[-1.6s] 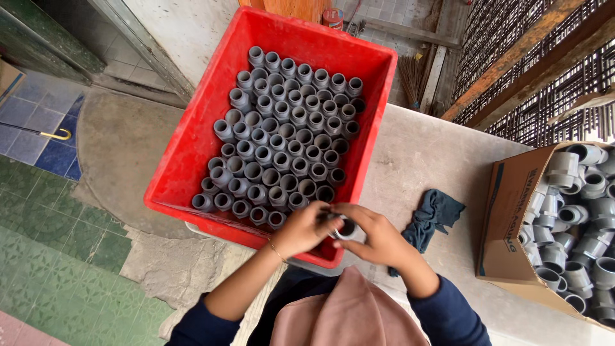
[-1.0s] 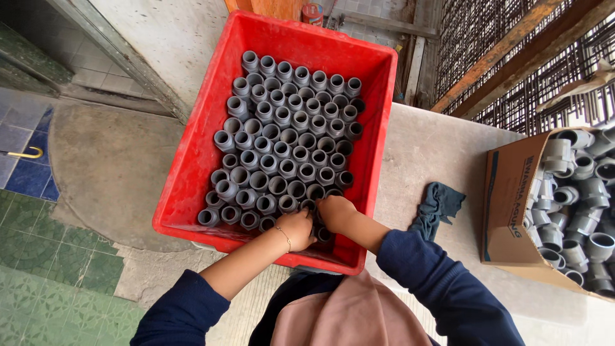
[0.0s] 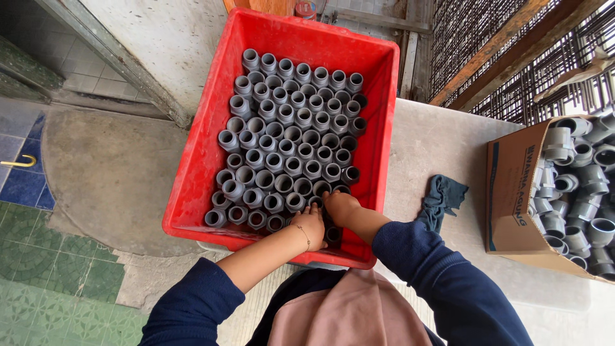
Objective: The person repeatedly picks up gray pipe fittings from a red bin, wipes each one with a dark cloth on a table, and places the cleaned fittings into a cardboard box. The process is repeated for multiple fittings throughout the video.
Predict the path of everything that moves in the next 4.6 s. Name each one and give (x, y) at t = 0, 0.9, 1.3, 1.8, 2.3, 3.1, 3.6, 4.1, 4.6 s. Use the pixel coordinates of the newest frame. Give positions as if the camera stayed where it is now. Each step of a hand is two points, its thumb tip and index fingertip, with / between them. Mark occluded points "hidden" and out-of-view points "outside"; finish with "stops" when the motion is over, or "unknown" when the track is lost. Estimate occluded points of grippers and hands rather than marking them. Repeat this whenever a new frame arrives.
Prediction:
left hand: (326, 246)/(318, 210) (327, 246)/(325, 209) (316, 231)/(317, 213) (326, 245)/(313, 245) (337, 248)/(322, 246) (349, 247)/(342, 247) (293, 220)/(277, 227) (292, 225)/(283, 214) (307, 235)/(306, 233)
right hand: (339, 212)/(328, 193) (340, 201)/(340, 203) (341, 203)/(340, 204) (339, 205)/(339, 205) (342, 209)/(338, 213) (342, 212)/(340, 206) (339, 204)/(337, 202) (329, 240)/(334, 239) (328, 223)/(331, 224)

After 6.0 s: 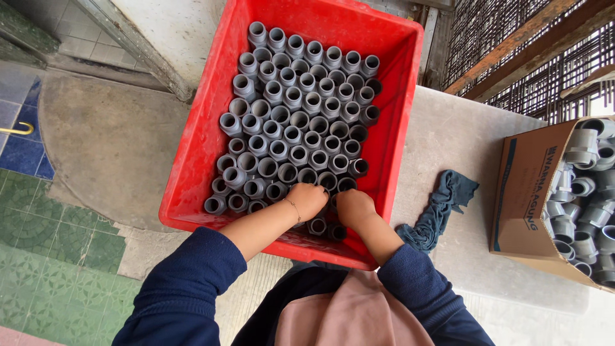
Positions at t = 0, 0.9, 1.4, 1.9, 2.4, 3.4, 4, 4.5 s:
left hand: (321, 198)/(319, 200) (326, 216)/(333, 190) (328, 209)/(333, 194) (329, 212)/(339, 197) (328, 213)/(339, 198) (311, 234)/(301, 237) (313, 242)/(305, 231) (302, 236)/(289, 226)
right hand: (347, 204)/(347, 209) (344, 204)/(343, 207) (346, 213)/(345, 216) (322, 243)/(329, 244) (301, 229)/(316, 243) (310, 236)/(317, 240) (313, 241)/(321, 243) (314, 241)/(319, 243)

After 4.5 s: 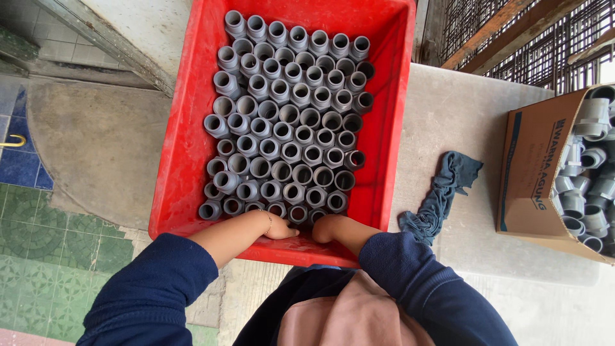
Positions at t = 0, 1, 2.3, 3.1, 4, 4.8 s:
left hand: (301, 232)/(288, 222) (274, 226)/(252, 223) (281, 226)/(272, 221) (368, 263)/(362, 219) (603, 238)/outside outside
right hand: (315, 234)/(321, 235) (315, 237)/(321, 238) (318, 234)/(323, 236) (407, 228)/(400, 211) outside outside

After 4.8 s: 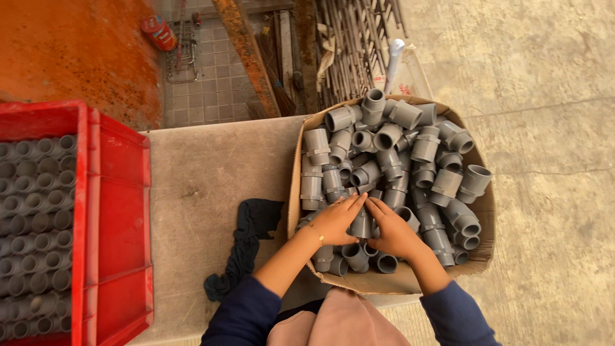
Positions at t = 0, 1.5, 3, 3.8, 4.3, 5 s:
gray pipe fitting: (361, 223) (195, 280) (190, 287) (193, 286) (193, 279) (199, 286)
left hand: (357, 243)/(365, 194) (203, 298)/(188, 262) (199, 302)/(175, 262) (199, 302)/(179, 264) (197, 300)/(179, 262) (201, 307)/(190, 261)
right hand: (369, 243)/(365, 197) (203, 274)/(198, 263) (212, 292)/(198, 281) (196, 295)/(180, 280) (188, 297)/(178, 288) (202, 298)/(189, 285)

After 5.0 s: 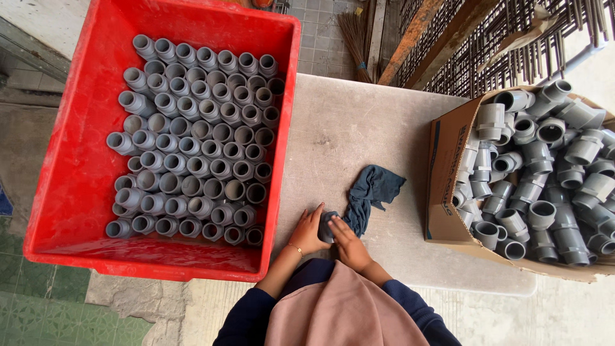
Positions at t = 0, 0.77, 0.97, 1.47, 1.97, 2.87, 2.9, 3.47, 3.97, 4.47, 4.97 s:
right hand: (335, 237)/(326, 222) (336, 243)/(320, 230) (347, 233)/(337, 221) (346, 223)/(330, 214) (342, 232)/(325, 218) (337, 230)/(320, 214) (335, 230)/(319, 215) (338, 237)/(324, 222) (336, 239)/(319, 229) (339, 240)/(326, 225) (332, 241)/(314, 230)

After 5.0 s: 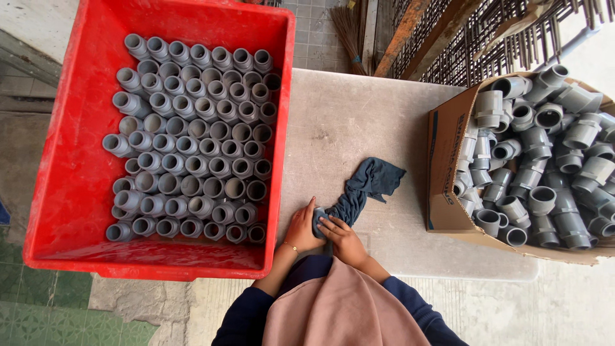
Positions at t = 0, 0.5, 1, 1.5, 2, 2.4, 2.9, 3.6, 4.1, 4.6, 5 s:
gray pipe fitting: (319, 223) (321, 222) (320, 221) (321, 223) (322, 222) (323, 225) (327, 227) (349, 222) (341, 205) (171, 169) (108, 146)
left hand: (323, 239)/(315, 196) (325, 239)/(315, 196) (321, 237)/(314, 195) (322, 239)/(313, 197) (327, 240)/(314, 197) (327, 242)/(318, 199) (331, 243)/(323, 197) (358, 231)/(328, 204) (351, 240)/(319, 195) (162, 202)/(156, 182) (113, 156)/(118, 150)
right hand: (333, 236)/(315, 226) (338, 233)/(323, 221) (331, 234)/(319, 220) (336, 233)/(324, 218) (339, 235)/(325, 217) (334, 234)/(320, 223) (335, 236)/(322, 226) (359, 242)/(354, 210) (339, 224)/(340, 184) (171, 190)/(170, 155) (104, 163)/(95, 131)

